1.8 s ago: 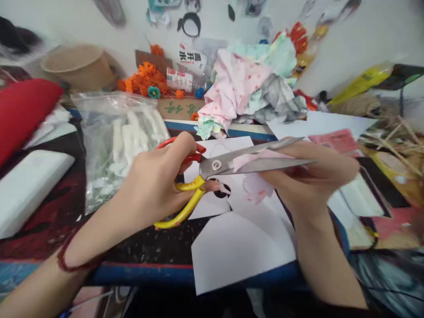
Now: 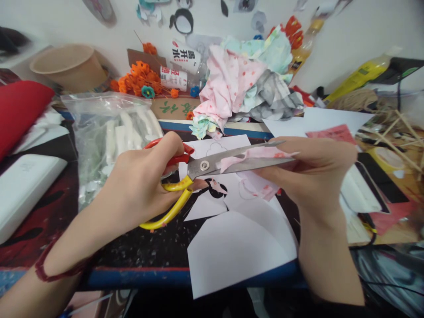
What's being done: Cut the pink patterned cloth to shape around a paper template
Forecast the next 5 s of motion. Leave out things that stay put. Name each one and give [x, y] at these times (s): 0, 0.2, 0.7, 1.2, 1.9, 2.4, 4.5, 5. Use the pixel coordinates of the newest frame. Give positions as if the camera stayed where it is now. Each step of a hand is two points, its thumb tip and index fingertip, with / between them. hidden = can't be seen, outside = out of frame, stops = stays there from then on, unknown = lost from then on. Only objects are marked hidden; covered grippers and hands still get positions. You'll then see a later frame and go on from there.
scissors with red and yellow handles: [205, 166] [205, 166] [207, 168] [208, 170] [208, 171] [207, 171] [206, 169] [193, 157]
right hand: [249, 166]/[258, 162] [248, 170]/[256, 165] [251, 168]/[261, 164] [253, 167]/[262, 163] [252, 170]/[272, 160] [247, 172]/[258, 171] [249, 167]/[265, 173] [249, 169]/[265, 174]

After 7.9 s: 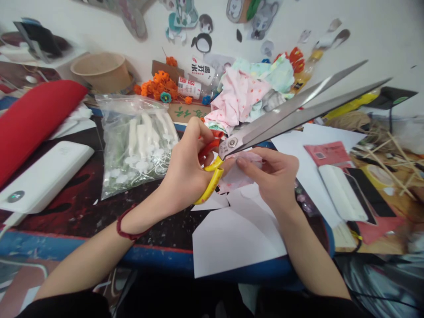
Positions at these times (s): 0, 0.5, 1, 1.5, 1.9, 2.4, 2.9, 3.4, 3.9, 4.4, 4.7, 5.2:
scissors with red and yellow handles: [233, 143] [210, 138] [226, 160] [229, 161] [228, 162] [228, 162] [228, 162] [220, 150] [227, 162] stops
pink patterned cloth piece with paper template: [240, 170] [269, 161] [266, 166] [259, 169] [259, 170] [257, 170] [258, 170] [263, 165] [259, 171] stops
left hand: [245, 166]/[208, 147] [216, 173]/[200, 143] [231, 186]/[211, 154] [232, 185]/[211, 157] [232, 184]/[210, 159] [228, 181]/[209, 159] [225, 180]/[203, 162] [218, 173]/[201, 153] [226, 182]/[212, 154] [228, 180]/[211, 155] stops
right hand: [236, 160]/[237, 159] [276, 147]/[279, 146] [270, 152]/[275, 148] [262, 158]/[268, 151] [263, 157]/[269, 154] [262, 158]/[267, 155] [263, 160]/[272, 154] [267, 155]/[272, 153] [264, 158]/[277, 149] [262, 159]/[272, 153] [262, 160]/[273, 153] [262, 160]/[270, 156]

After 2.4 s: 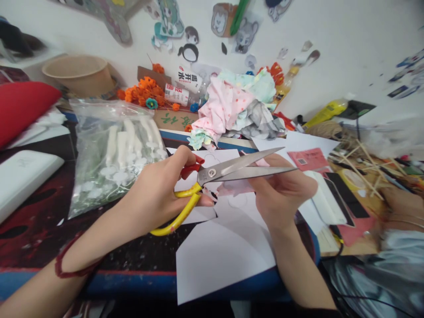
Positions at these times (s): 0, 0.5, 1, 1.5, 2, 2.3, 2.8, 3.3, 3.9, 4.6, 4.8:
scissors with red and yellow handles: [212, 173] [212, 174] [204, 161] [212, 173] [212, 173] [212, 173] [213, 173] [206, 166] [198, 150] [184, 143] [169, 139]
pink patterned cloth piece with paper template: [241, 182] [241, 183] [245, 178] [242, 184] [241, 184] [241, 184] [240, 184] [241, 179] [220, 188] [214, 193] [215, 190]
left hand: [212, 194]/[193, 170] [208, 193]/[186, 174] [202, 185]/[185, 164] [211, 194]/[196, 165] [212, 193]/[195, 166] [211, 192]/[194, 167] [211, 192]/[194, 169] [209, 185]/[184, 168] [223, 178]/[190, 163] [210, 170]/[181, 159] [200, 161]/[173, 152]
right hand: [245, 169]/[250, 167] [246, 171]/[254, 167] [249, 167]/[254, 165] [247, 170]/[257, 163] [246, 171]/[254, 166] [246, 172]/[254, 166] [246, 171]/[252, 169] [247, 168]/[251, 169] [223, 173]/[226, 189] [210, 182]/[219, 194] [210, 182]/[217, 193]

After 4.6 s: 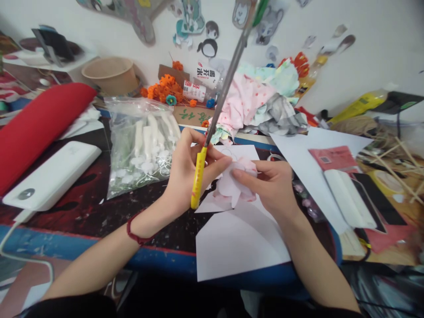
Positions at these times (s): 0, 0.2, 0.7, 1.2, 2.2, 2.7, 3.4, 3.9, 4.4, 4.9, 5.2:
scissors with red and yellow handles: [210, 134] [197, 130] [214, 137] [216, 139] [220, 145] [195, 90] hidden hidden hidden hidden hidden
pink patterned cloth piece with paper template: [236, 182] [236, 181] [233, 182] [243, 173] [241, 181] [258, 131] hidden hidden hidden hidden hidden
left hand: [232, 161]/[207, 149] [224, 151]/[200, 142] [235, 165]/[208, 151] [235, 168]/[207, 153] [238, 173]/[211, 156] [259, 113]/[199, 111] unknown
right hand: [231, 172]/[239, 185] [232, 172]/[238, 183] [229, 177]/[235, 184] [237, 171]/[240, 175] [233, 176]/[234, 175] [239, 168]/[238, 140] unknown

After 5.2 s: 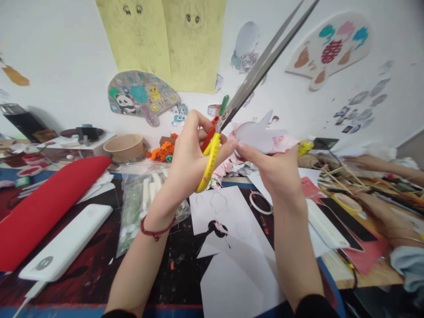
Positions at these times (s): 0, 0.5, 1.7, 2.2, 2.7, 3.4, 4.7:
scissors with red and yellow handles: [224, 119] [223, 119] [256, 157] [254, 156] [239, 139] [246, 151] [263, 150]
pink patterned cloth piece with paper template: [260, 138] [258, 138] outside [410, 136] [400, 130] [387, 129] [352, 145]
left hand: [241, 146]/[211, 136] [240, 146]/[210, 135] [250, 175]/[239, 157] [250, 171]/[235, 158] [248, 153]/[224, 143] [252, 165]/[233, 151] [281, 165]/[243, 155]
right hand: [237, 144]/[249, 120] [235, 147]/[250, 117] [387, 113]/[358, 127] [365, 115]/[350, 129] [350, 118]/[342, 134] [340, 118]/[355, 119] [312, 128]/[295, 143]

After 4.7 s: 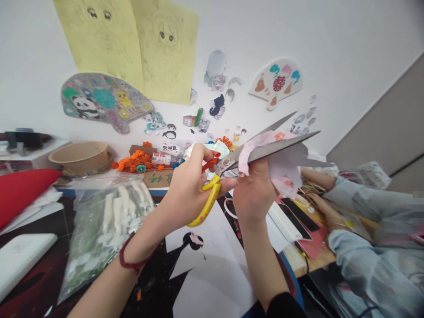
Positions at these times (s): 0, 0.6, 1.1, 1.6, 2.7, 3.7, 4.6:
scissors with red and yellow handles: [226, 163] [227, 163] [227, 163] [228, 164] [227, 164] [185, 139] [196, 146]
pink patterned cloth piece with paper template: [283, 161] [285, 163] [289, 164] hidden [294, 158] [237, 157] [277, 151]
left hand: [240, 176]/[210, 167] [239, 176]/[209, 168] [237, 177]/[209, 166] [236, 179]/[208, 166] [225, 182]/[207, 164] [215, 162]/[180, 152] [209, 161]/[185, 148]

